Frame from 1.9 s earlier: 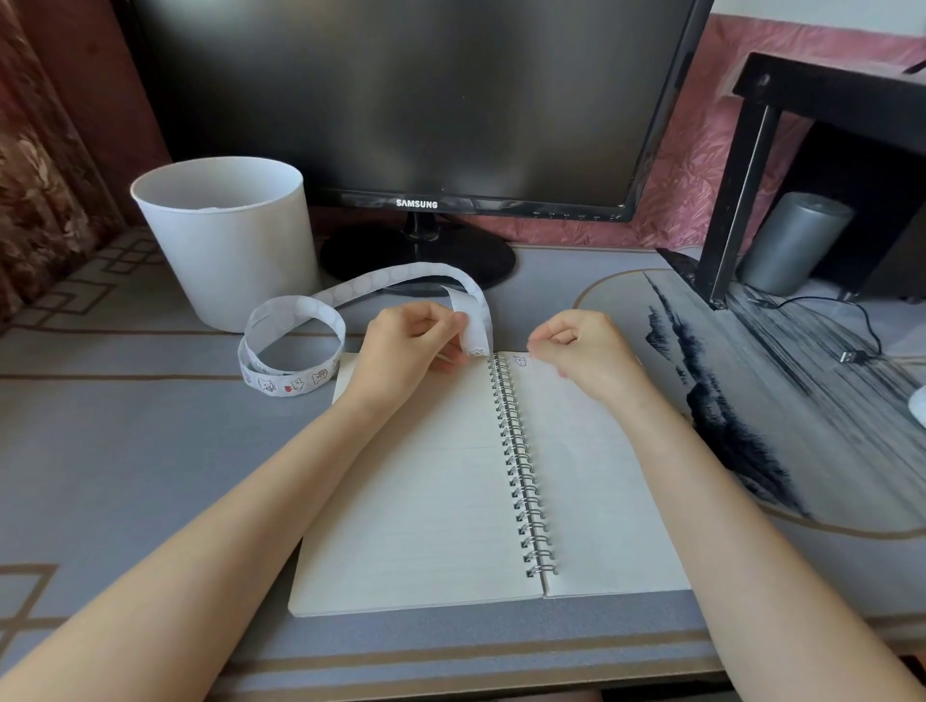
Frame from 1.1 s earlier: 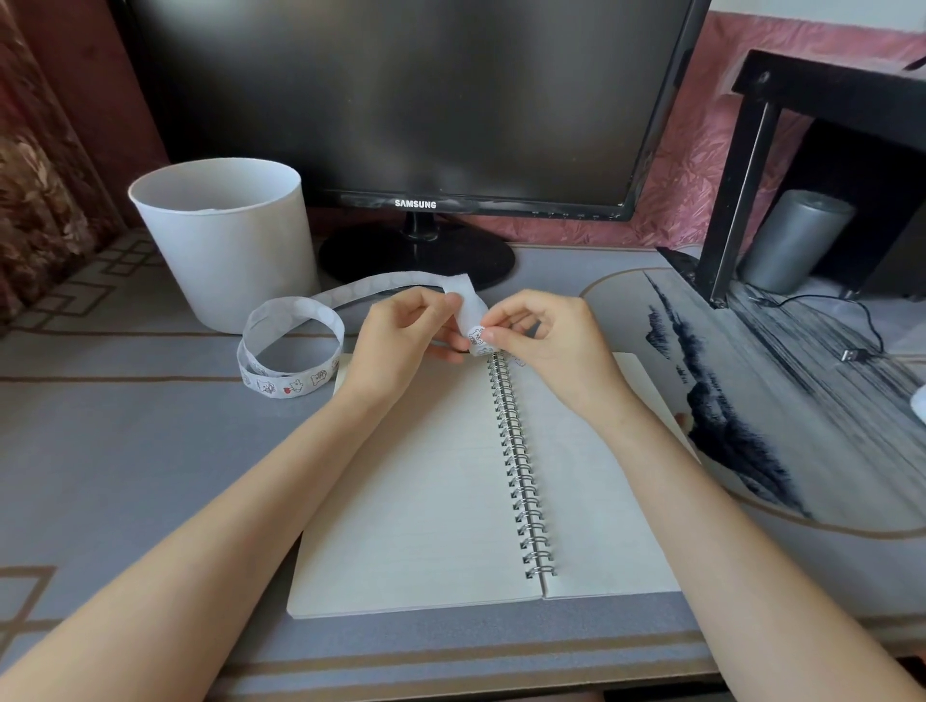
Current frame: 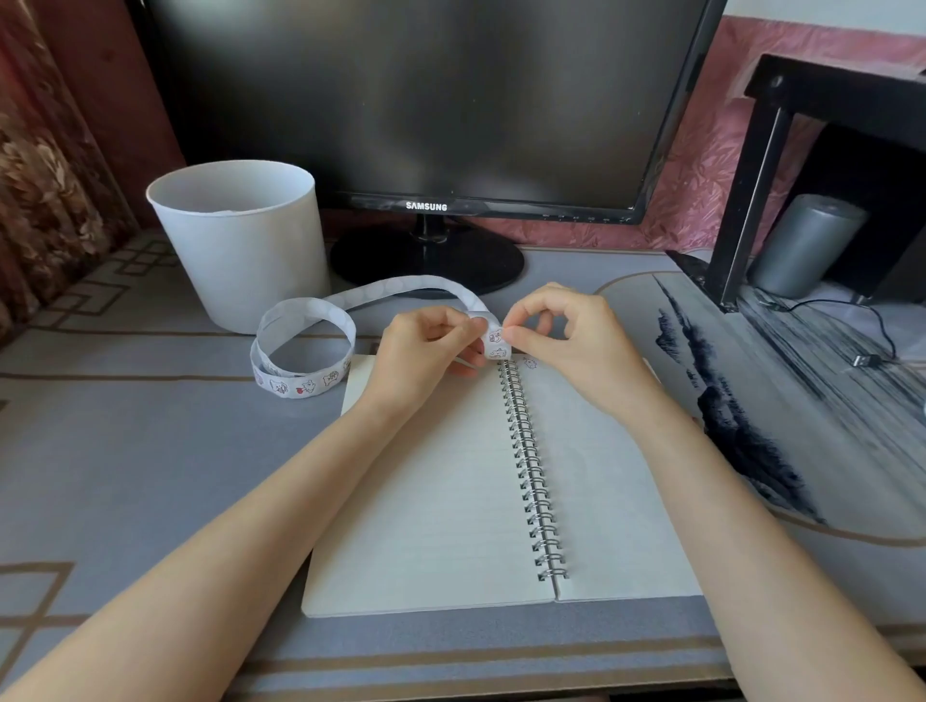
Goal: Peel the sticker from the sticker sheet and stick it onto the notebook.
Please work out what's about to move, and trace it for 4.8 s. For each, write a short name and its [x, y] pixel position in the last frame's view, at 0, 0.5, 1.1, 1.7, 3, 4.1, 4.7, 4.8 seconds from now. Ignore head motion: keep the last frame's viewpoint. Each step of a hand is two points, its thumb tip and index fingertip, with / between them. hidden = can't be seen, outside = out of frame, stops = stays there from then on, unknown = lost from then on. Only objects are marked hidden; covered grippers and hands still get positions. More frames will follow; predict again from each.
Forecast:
small cartoon sticker: [498, 342] [553, 354] [549, 362] stops
left hand: [479, 321]/[482, 343] [473, 322]/[474, 344] [474, 323]/[473, 343] [472, 323]/[472, 344] [473, 317]/[471, 340] [492, 332]/[502, 342] [492, 336]/[500, 347] [492, 337]/[497, 349]
right hand: [501, 334]/[504, 331] [553, 345]/[551, 346] [553, 354]/[550, 356] [546, 357]/[550, 361] [561, 349]/[555, 348] [512, 339]/[507, 332] [510, 345]/[509, 343] [509, 347]/[509, 347]

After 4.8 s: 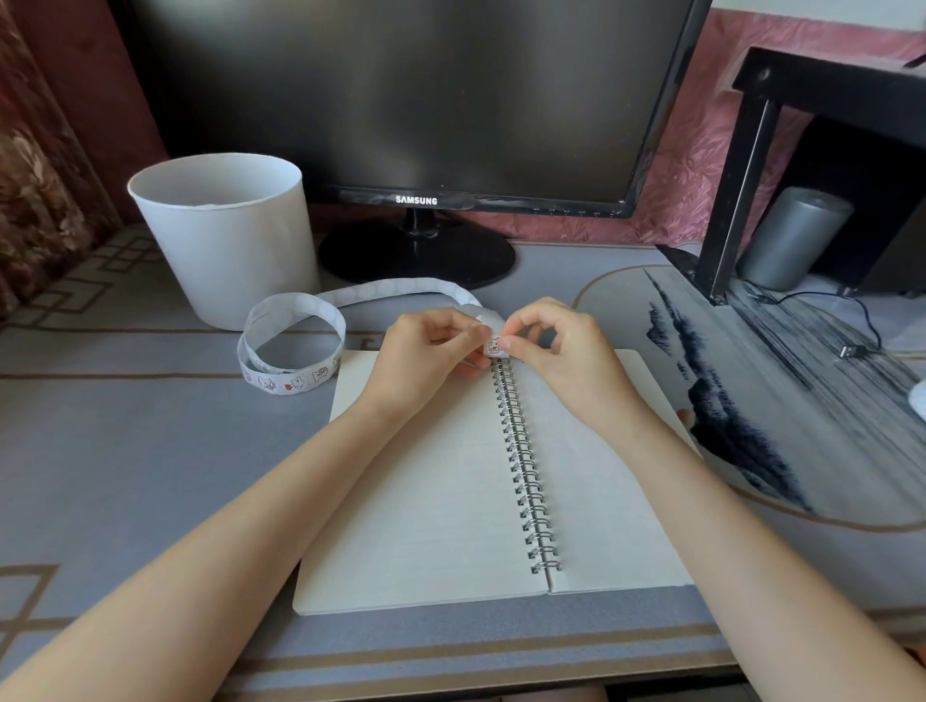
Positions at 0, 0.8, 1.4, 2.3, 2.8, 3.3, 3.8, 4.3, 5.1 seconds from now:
small cartoon sticker: [498, 346] [563, 349] [560, 356] stops
left hand: [483, 331]/[489, 343] [475, 325]/[477, 341] [474, 324]/[478, 340] [476, 325]/[479, 340] [475, 326]/[479, 342] [474, 325]/[479, 341] [473, 319]/[476, 336] [470, 306]/[476, 322] [491, 324]/[494, 332]
right hand: [500, 341]/[501, 341] [560, 338]/[564, 341] [557, 347]/[560, 348] [559, 351]/[560, 350] [571, 351]/[565, 340] [566, 354]/[562, 338] [572, 345]/[566, 336] [500, 345]/[508, 331] [513, 328]/[511, 321]

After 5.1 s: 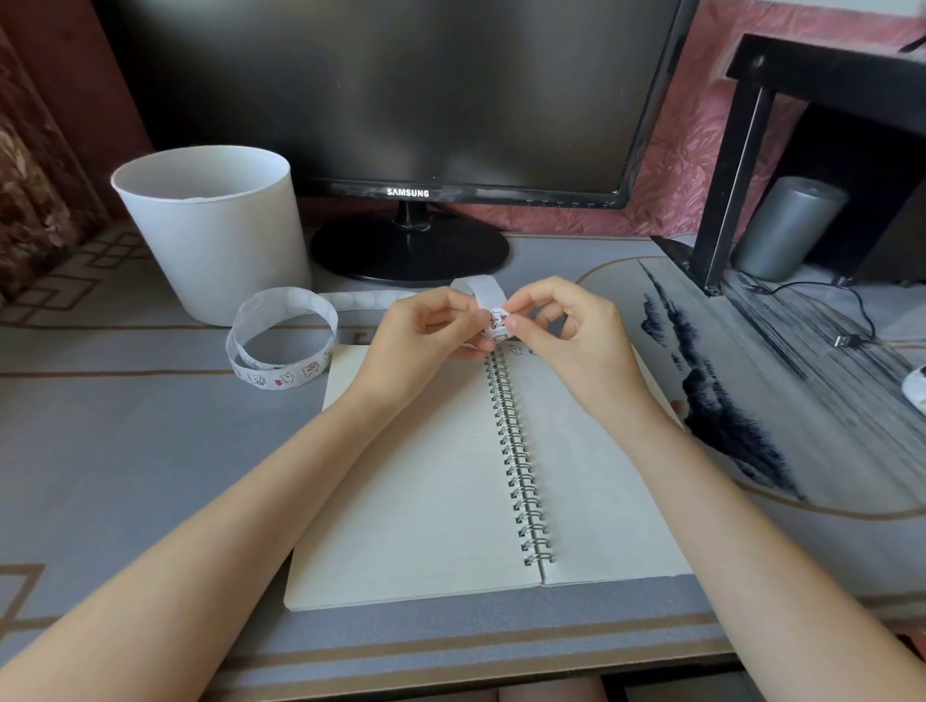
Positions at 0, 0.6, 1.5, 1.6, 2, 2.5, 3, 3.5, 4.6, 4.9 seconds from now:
small red and black cartoon sticker: [498, 321] [500, 329] [489, 337] [496, 331] [581, 341] [576, 347] stops
right hand: [506, 320]/[504, 313] [508, 323]/[507, 320] [497, 335]/[498, 332] [503, 335]/[506, 333] [583, 335]/[582, 336] [578, 341]/[576, 341] [578, 341]/[574, 341] [577, 345]/[572, 345] [584, 340]/[583, 332] [587, 334]/[583, 329]

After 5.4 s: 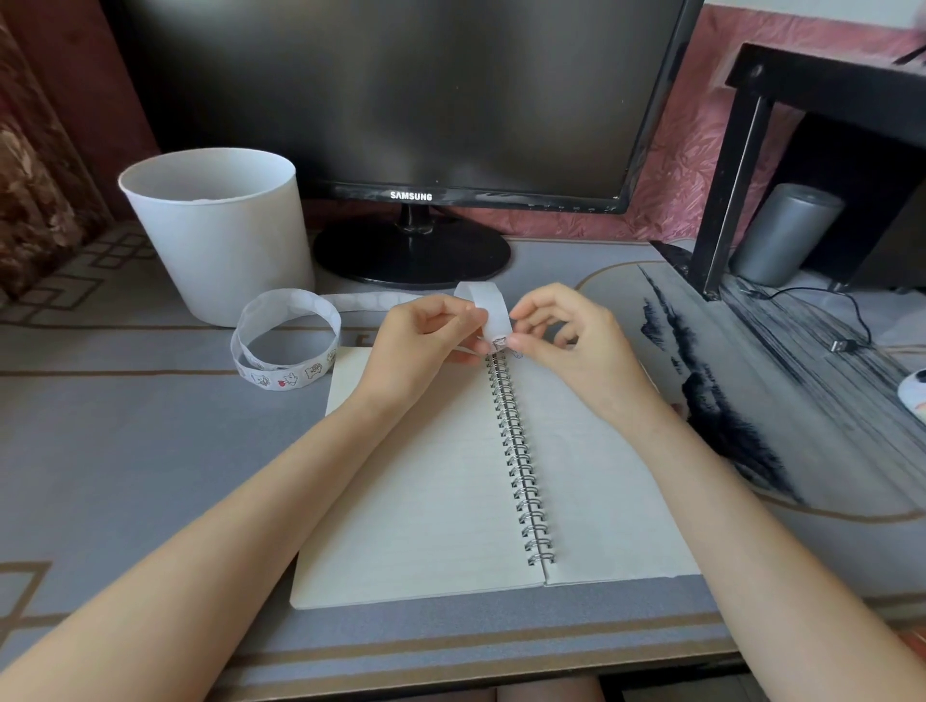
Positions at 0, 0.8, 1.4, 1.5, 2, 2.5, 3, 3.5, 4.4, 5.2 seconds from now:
small sticker with square design: [499, 342] [507, 338] [502, 343] [501, 341] [590, 341] [595, 350] stops
left hand: [480, 311]/[484, 325] [493, 331]/[502, 334] [489, 325]/[496, 339] [484, 319]/[491, 336] [481, 318]/[482, 339] [482, 320]/[482, 339] [482, 319]/[483, 338] [481, 319]/[482, 338] [482, 319]/[482, 340] [480, 311]/[483, 335]
right hand: [503, 341]/[511, 320] [511, 332]/[509, 326] [509, 343]/[511, 342] [508, 341]/[509, 341] [594, 333]/[593, 335] [604, 346]/[597, 347] [600, 347]/[595, 348] [597, 349]/[594, 346] [604, 341]/[605, 335] [561, 311]/[562, 308]

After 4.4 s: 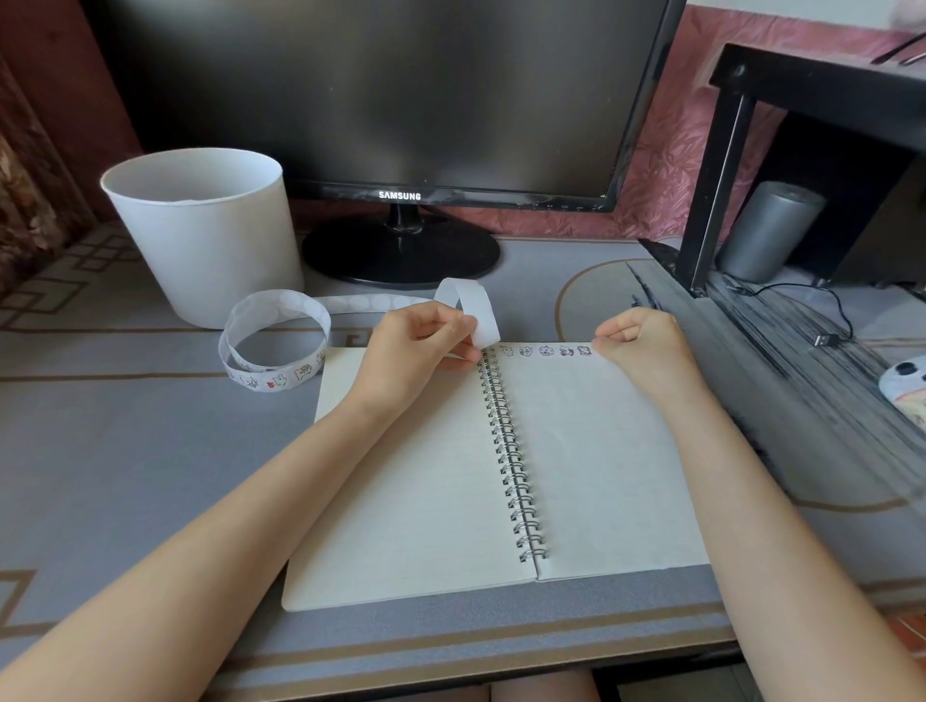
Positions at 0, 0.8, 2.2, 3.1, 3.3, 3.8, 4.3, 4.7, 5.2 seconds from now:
small cartoon sticker: hidden hidden [495, 341] [527, 311] [580, 323] [602, 346] stops
left hand: [472, 318]/[473, 339] [470, 310]/[473, 334] [486, 328]/[492, 336] [466, 317]/[470, 338] stops
right hand: [593, 338]/[595, 332] [550, 309]/[551, 306] [498, 337]/[501, 327] [526, 310]/[540, 308] [579, 320]/[588, 321] [607, 341]/[602, 341] stops

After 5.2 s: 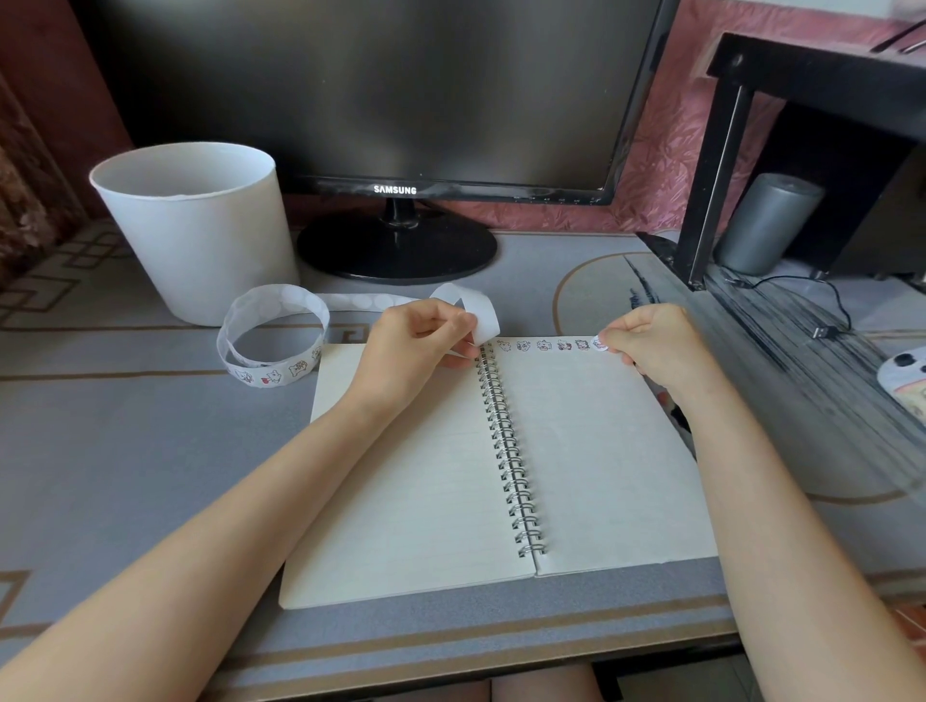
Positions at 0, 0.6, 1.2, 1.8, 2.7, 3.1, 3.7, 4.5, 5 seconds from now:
small cartoon sticker: hidden hidden hidden hidden hidden [494, 323] [491, 327] [516, 335] [510, 357]
right hand: [604, 338]/[600, 342] [604, 337]/[603, 341] [597, 338]/[607, 332] [615, 339]/[610, 339] [495, 331]/[505, 304] [497, 317]/[506, 306] [492, 320]/[493, 314] [521, 329]/[520, 329] [512, 350]/[512, 348]

